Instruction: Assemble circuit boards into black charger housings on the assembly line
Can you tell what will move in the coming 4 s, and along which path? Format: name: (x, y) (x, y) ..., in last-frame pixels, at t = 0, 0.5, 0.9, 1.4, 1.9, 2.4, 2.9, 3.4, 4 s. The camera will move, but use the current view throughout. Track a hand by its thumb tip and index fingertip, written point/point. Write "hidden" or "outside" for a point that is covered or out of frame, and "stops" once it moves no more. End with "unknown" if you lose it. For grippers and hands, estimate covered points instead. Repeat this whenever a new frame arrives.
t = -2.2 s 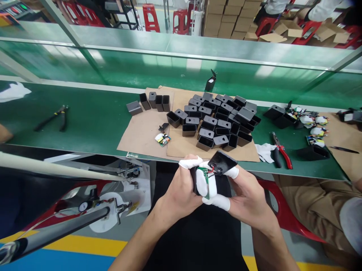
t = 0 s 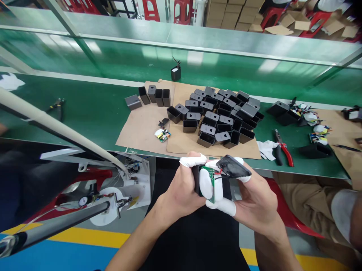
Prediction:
black charger housing: (197, 180) (197, 180) (199, 180) (204, 176) (195, 183) (193, 161) (182, 160) (157, 147) (136, 134)
green circuit board with black plug cap: (210, 184) (208, 183) (206, 183) (206, 177) (201, 165) (195, 146) (177, 140) (164, 135) (136, 133)
left hand: (216, 188)/(206, 164) (215, 188)/(205, 167) (218, 190)/(206, 167) (223, 186)/(209, 163) (203, 180)/(198, 165) (197, 170)/(189, 154) (182, 168)/(177, 157) (153, 148)/(145, 142) (129, 145)/(117, 143)
right hand: (206, 202)/(216, 168) (206, 202)/(212, 169) (205, 198)/(208, 168) (204, 190)/(209, 160) (203, 199)/(207, 167) (198, 167)/(200, 150) (180, 146)/(183, 140) (177, 146)/(175, 141) (143, 147)/(142, 137)

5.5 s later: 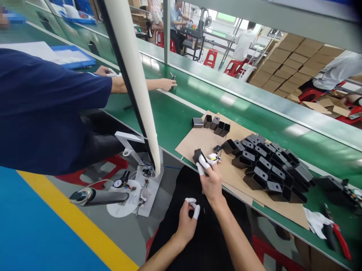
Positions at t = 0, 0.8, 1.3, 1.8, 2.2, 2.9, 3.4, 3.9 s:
black charger housing: (199, 157) (200, 156) (214, 161) (221, 166) (216, 175) (228, 193) (260, 209) (254, 195)
green circuit board with black plug cap: hidden hidden hidden (226, 158) (224, 171) (240, 192) (283, 202) (282, 198)
left hand: (199, 208)/(197, 204) (199, 208)/(197, 204) (199, 208)/(197, 203) (203, 203)/(200, 199) (219, 178)/(211, 165) (225, 193)/(227, 183) (273, 223)/(270, 195) (271, 221)/(260, 185)
right hand: (201, 168)/(199, 159) (203, 165)/(202, 155) (221, 163)/(218, 156) (230, 166)/(224, 162) (225, 182)/(230, 173) (245, 189)/(238, 185) (286, 207)/(278, 187) (280, 210)/(287, 187)

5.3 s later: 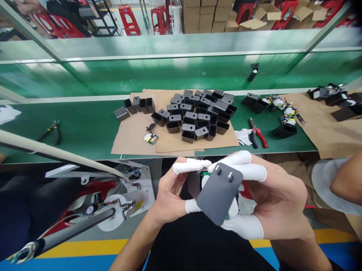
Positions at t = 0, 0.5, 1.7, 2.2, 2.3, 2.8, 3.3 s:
black charger housing: (196, 185) (184, 186) (150, 227) (169, 231) (168, 230) (159, 213) (146, 179)
green circuit board with black plug cap: (222, 197) (207, 202) (163, 252) (170, 230) (168, 227) (159, 208) (144, 164)
left hand: (209, 211)/(202, 167) (196, 205)/(195, 169) outside/(162, 210) outside/(169, 201) outside/(169, 200) (176, 239)/(160, 193) (156, 192)/(134, 175)
right hand: (221, 213)/(223, 175) (207, 216)/(204, 181) (171, 262)/(146, 242) (166, 264)/(154, 227) (168, 263)/(155, 247) (164, 231)/(145, 232) (153, 176)/(156, 166)

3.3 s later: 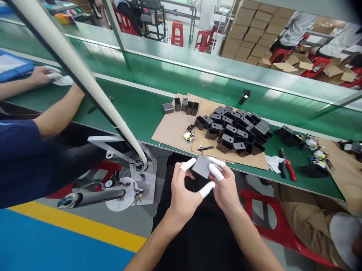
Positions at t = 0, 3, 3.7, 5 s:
black charger housing: (202, 167) (220, 137) (212, 139) (206, 140)
green circuit board with black plug cap: (203, 154) (216, 127) (218, 137) (203, 138)
right hand: (209, 166)/(210, 159) (221, 137)/(217, 134) (211, 147)/(214, 140) (206, 148)/(205, 140)

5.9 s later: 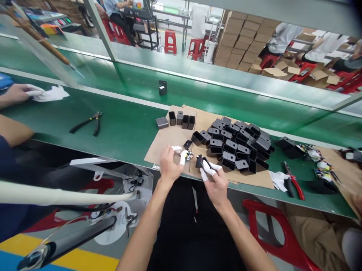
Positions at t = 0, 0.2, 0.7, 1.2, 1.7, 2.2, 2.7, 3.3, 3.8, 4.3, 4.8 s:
black charger housing: (204, 163) (203, 163) (209, 162) (217, 162) (218, 162) (215, 160) (219, 161) (209, 163) (231, 165) (223, 167) (212, 195)
green circuit board with black plug cap: (200, 162) (200, 162) (206, 160) (214, 158) (214, 159) (213, 156) (215, 156) (205, 159) (226, 151) (222, 151) (214, 186)
left hand: (182, 155)/(182, 151) (182, 155)/(181, 151) (182, 154)/(181, 151) (185, 151)/(182, 147) (185, 150)/(182, 146) (184, 149)/(181, 146) (183, 150)/(180, 147) (181, 152)/(180, 151) (181, 152)/(178, 147) (182, 152)/(179, 149) (216, 200)/(215, 185)
right hand: (205, 172)/(203, 166) (204, 170)/(202, 161) (208, 170)/(206, 161) (211, 166)/(210, 158) (213, 167)/(212, 159) (211, 166)/(210, 159) (214, 168)/(213, 161) (208, 168)/(207, 163) (232, 166)/(225, 160) (230, 167)/(223, 162) (215, 202)/(217, 192)

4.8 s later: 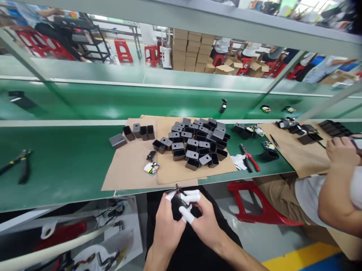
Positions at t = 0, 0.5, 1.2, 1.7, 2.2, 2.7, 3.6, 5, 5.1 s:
black charger housing: (178, 206) (198, 208) (213, 190) (191, 213) (160, 217) (167, 219) (177, 199) (166, 173) (169, 172)
green circuit board with black plug cap: (179, 195) (198, 206) (213, 190) (191, 213) (164, 214) (172, 215) (181, 195) (201, 166) (196, 168)
red and black pliers: (248, 158) (249, 157) (234, 173) (216, 190) (209, 209) (206, 211) (206, 198) (229, 171) (224, 175)
left hand: (185, 208)/(180, 193) (211, 209)/(202, 195) (226, 191)/(221, 183) (206, 208)/(199, 198) (160, 209)/(164, 200) (165, 212)/(171, 207) (170, 199)/(177, 197) (175, 174)/(166, 167) (178, 172)/(168, 164)
right hand: (180, 212)/(180, 201) (251, 163)/(254, 164) unknown

